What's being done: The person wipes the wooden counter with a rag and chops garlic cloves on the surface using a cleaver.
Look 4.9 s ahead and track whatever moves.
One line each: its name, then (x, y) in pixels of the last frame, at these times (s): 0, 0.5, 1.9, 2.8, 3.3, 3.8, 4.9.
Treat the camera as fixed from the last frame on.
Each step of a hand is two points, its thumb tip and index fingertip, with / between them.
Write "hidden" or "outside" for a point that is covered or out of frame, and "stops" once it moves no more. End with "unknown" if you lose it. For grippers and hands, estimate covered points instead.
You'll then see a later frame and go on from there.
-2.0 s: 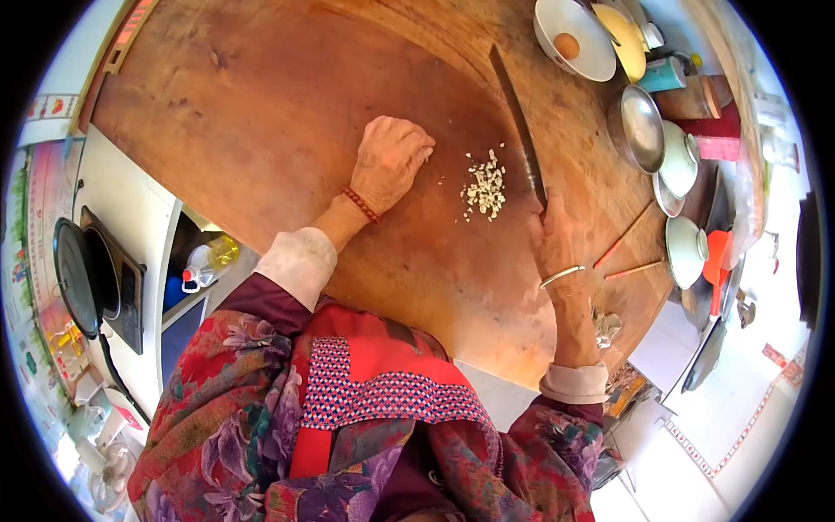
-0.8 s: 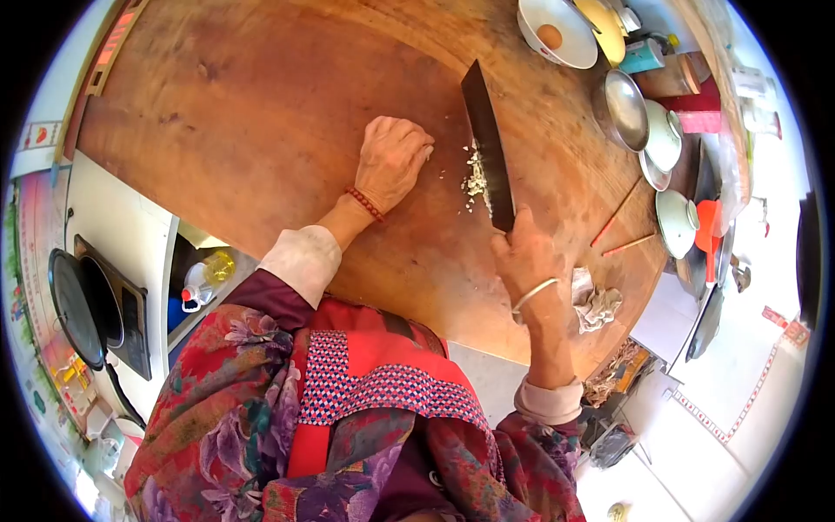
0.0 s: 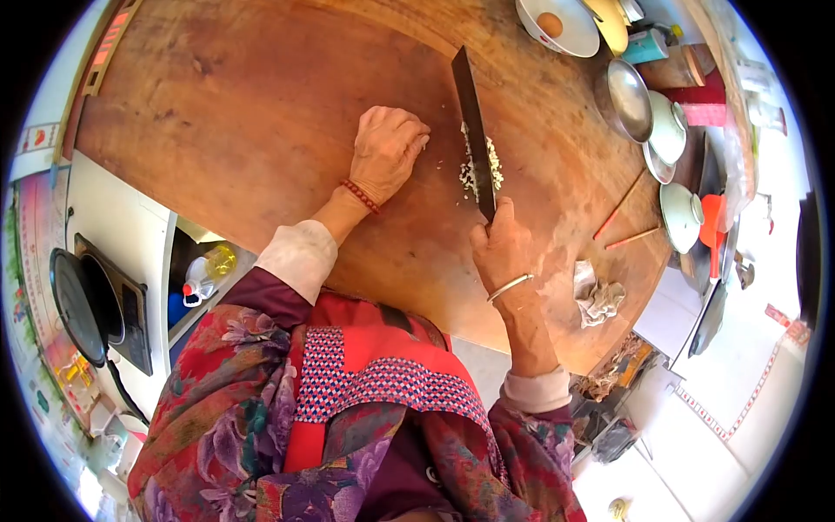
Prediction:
cleaver with wooden handle: (475, 133) (489, 132) (498, 136) (480, 125) (486, 126) (487, 130) (499, 143)
right hand: (483, 217)/(498, 206) (517, 216)/(526, 199) (505, 227)/(517, 213) (476, 214)/(489, 207) (490, 214)/(503, 200) (500, 217)/(512, 204) (485, 230)/(496, 224)

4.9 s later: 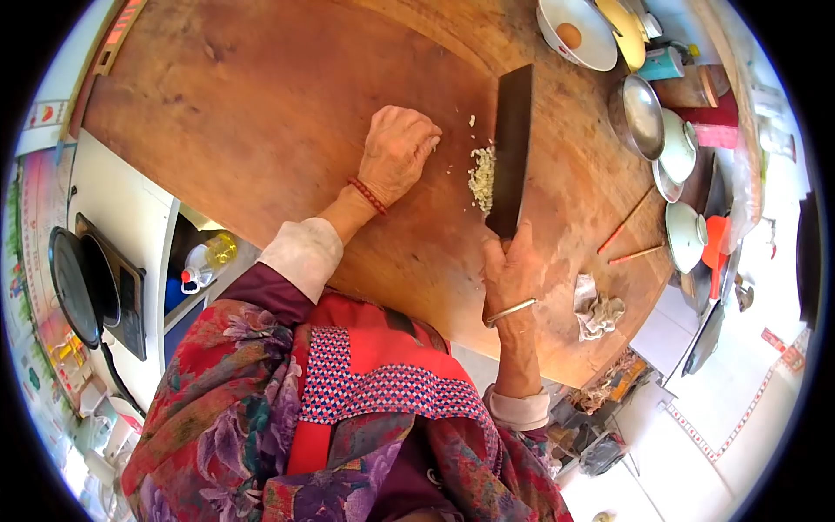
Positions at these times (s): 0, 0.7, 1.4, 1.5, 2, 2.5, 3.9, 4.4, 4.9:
cleaver with wooden handle: (511, 151) (507, 157) (535, 168) (526, 166) (505, 144) (502, 131) (513, 132) stops
left hand: (435, 139)/(435, 133) (412, 127)/(415, 121) (408, 132)/(415, 131) (414, 140)/(424, 138) (435, 173)/(440, 172) (437, 172)/(440, 170) (434, 171)/(445, 168) (436, 171)/(445, 165) (397, 225)/(399, 194)
right hand: (491, 238)/(502, 233) (496, 254)/(505, 249) (518, 253)/(526, 248) (507, 251)/(517, 249) (493, 230)/(505, 225) (485, 220)/(500, 215) (517, 221)/(530, 208) (508, 215)/(522, 199) (500, 214)/(515, 209)

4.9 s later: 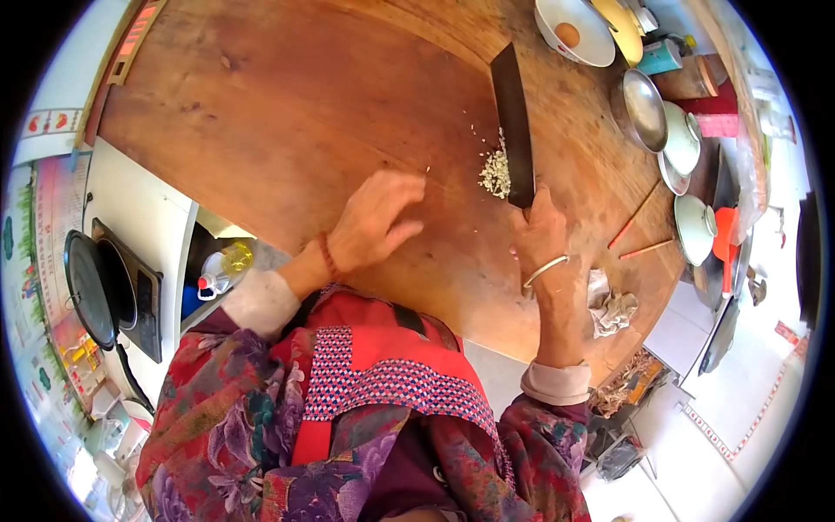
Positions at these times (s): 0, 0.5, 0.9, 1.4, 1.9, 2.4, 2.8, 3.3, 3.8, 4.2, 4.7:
left hand: (411, 221)/(412, 190) (328, 239)/(362, 229) (439, 173)/(472, 170) (473, 148)/(489, 164) (440, 130)/(495, 148) (470, 184)/(484, 163) (462, 175)/(467, 174) (474, 178)/(478, 177) (439, 178)/(444, 173) (434, 179)/(440, 174) (425, 175)/(435, 169)
right hand: (510, 209)/(524, 204) (504, 212)/(518, 208) (506, 209)/(518, 204) (511, 206)/(526, 201) (517, 202)/(530, 193) (511, 200)/(523, 195) (518, 198)/(532, 190) (498, 205)/(514, 194) (506, 200)/(520, 189) (510, 207)/(525, 196) (533, 199)/(543, 189)

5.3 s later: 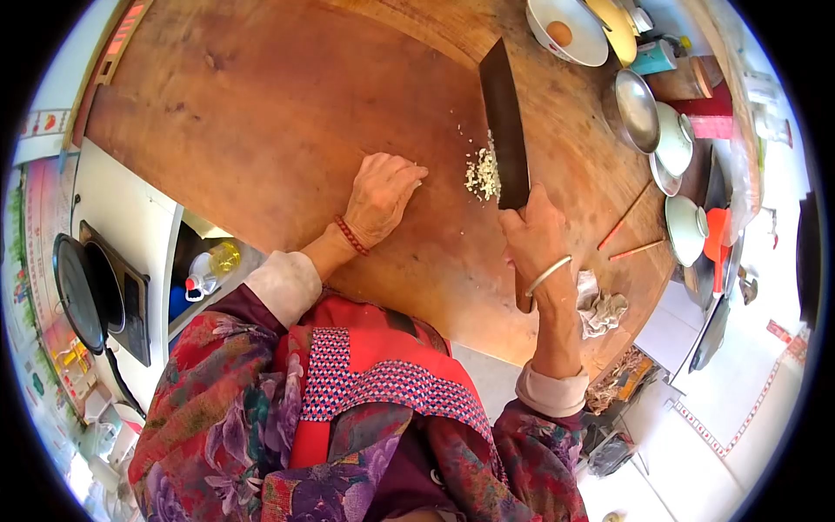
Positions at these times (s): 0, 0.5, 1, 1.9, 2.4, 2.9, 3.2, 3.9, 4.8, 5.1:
cleaver with wooden handle: (506, 125) (493, 129) (488, 130) (534, 153) (534, 184) (540, 192) (539, 155) (562, 171) (532, 156) (552, 166)
left hand: (414, 181)/(422, 172) (413, 182)/(421, 175) (415, 180)/(423, 173) (447, 210)/(482, 192) (476, 197)/(514, 196) (487, 153)/(487, 124) (498, 108)/(533, 156) (514, 228)/(506, 165) (464, 121)/(517, 170) (445, 116)/(500, 160)
right hand: (501, 209)/(514, 203) (489, 214)/(504, 207) (477, 217)/(493, 209) (519, 223)/(522, 220) (523, 255)/(529, 253) (535, 276)/(533, 261) (545, 237)/(536, 219) (535, 240)/(540, 241) (510, 249)/(509, 227) (516, 248)/(520, 232)

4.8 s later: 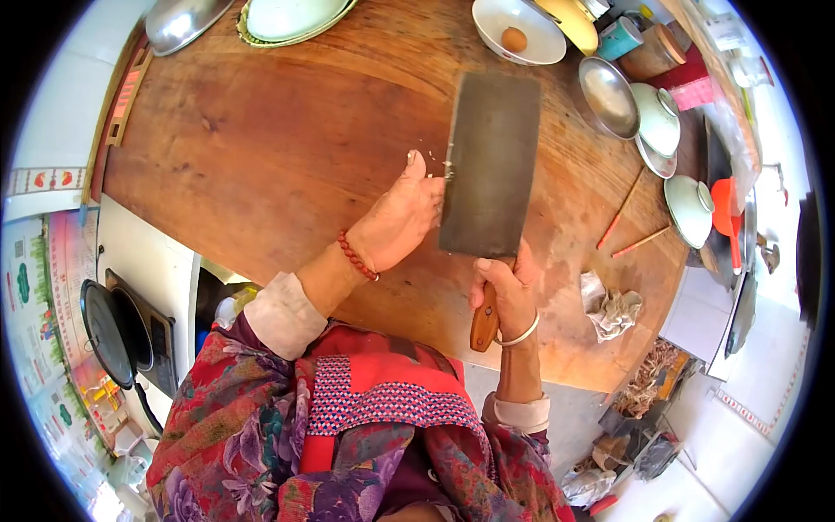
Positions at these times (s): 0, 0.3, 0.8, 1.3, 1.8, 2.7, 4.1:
cleaver with wooden handle: (491, 167) (513, 173) (518, 176) (529, 170) (510, 174) (500, 180) (457, 154)
left hand: (414, 149)/(479, 183) (398, 147)/(464, 177) (395, 160)/(460, 183) (382, 161)/(462, 181) (387, 165)/(467, 166) (393, 172)/(466, 167) (380, 196)/(386, 194)
right hand: (482, 260)/(481, 239) (489, 259)/(493, 243) (493, 252)/(498, 240) (499, 245)/(505, 231) (495, 242)/(497, 229) (496, 240)/(497, 233) (456, 235)/(473, 229)

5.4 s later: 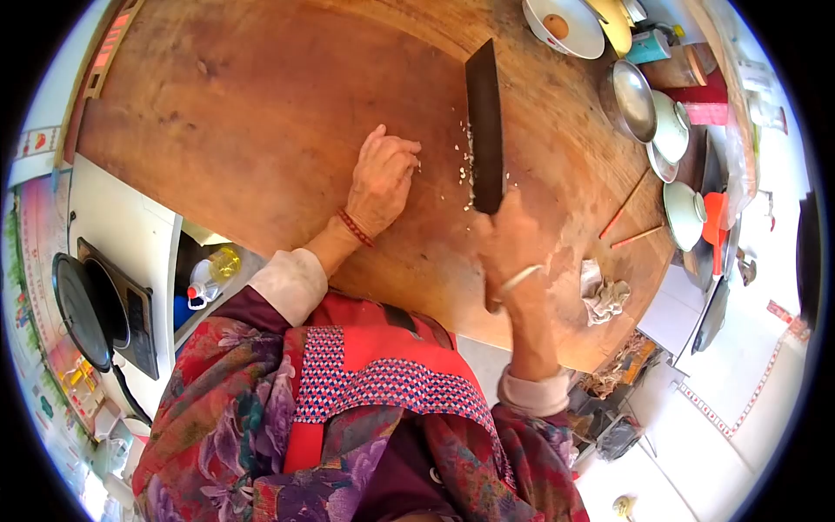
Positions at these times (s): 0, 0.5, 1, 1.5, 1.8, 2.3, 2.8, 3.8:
cleaver with wooden handle: (487, 127) (499, 128) (494, 119) (489, 116) (534, 137) (548, 152) (544, 168) (536, 179)
left hand: (407, 164)/(412, 162) (406, 164)/(413, 162) (407, 164)/(414, 162) (408, 161)/(415, 160) (405, 165)/(414, 162) (406, 165)/(415, 162) (408, 165)/(415, 162) (484, 187)/(490, 126)
right hand: (479, 211)/(492, 206) (509, 214)/(524, 203) (511, 200)/(528, 189) (506, 202)/(521, 190) (531, 218)/(546, 208) (531, 230)/(543, 232) (524, 240)/(529, 234) (477, 192)/(473, 202)

